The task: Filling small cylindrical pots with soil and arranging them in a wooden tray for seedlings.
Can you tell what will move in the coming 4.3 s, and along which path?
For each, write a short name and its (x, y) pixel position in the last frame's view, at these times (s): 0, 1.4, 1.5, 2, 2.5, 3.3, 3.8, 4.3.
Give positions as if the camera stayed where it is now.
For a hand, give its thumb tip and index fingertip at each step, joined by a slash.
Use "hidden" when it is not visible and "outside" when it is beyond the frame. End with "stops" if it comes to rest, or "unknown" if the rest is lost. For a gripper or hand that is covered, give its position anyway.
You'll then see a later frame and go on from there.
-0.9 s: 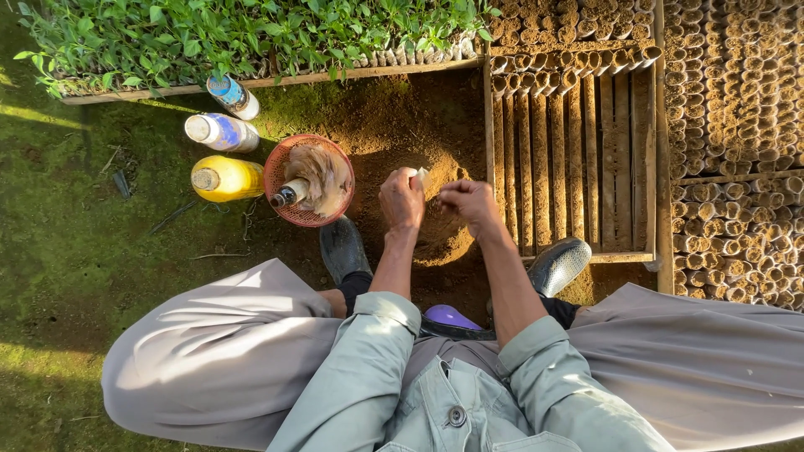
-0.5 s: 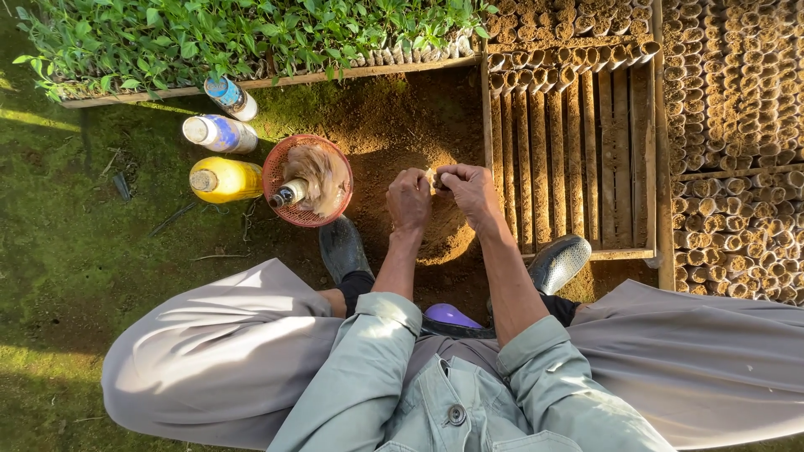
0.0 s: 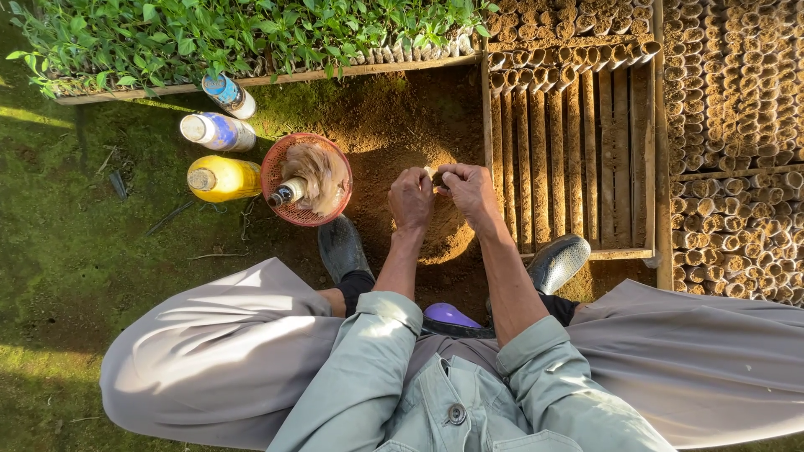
small white funnel scoop: (428, 173) (428, 173) (428, 173) (416, 156) (422, 176) (419, 189) (431, 178) (430, 176)
small clear plastic seedling sleeve: (437, 181) (437, 187) (436, 191) (422, 194) (426, 189) (430, 194) stops
left hand: (424, 180)/(427, 181) (429, 182)/(429, 182) (421, 186)/(422, 185) (413, 187)/(415, 185) (419, 171)/(427, 166) (417, 172)/(426, 162) (419, 175)/(427, 165) (421, 178)/(429, 178)
right hand: (446, 176)/(436, 168) (445, 183)/(441, 184) (448, 186)/(446, 186) (437, 164)/(426, 163) (435, 192)/(431, 188) (441, 186)/(435, 171) (439, 192)/(436, 188) (442, 191)/(440, 191)

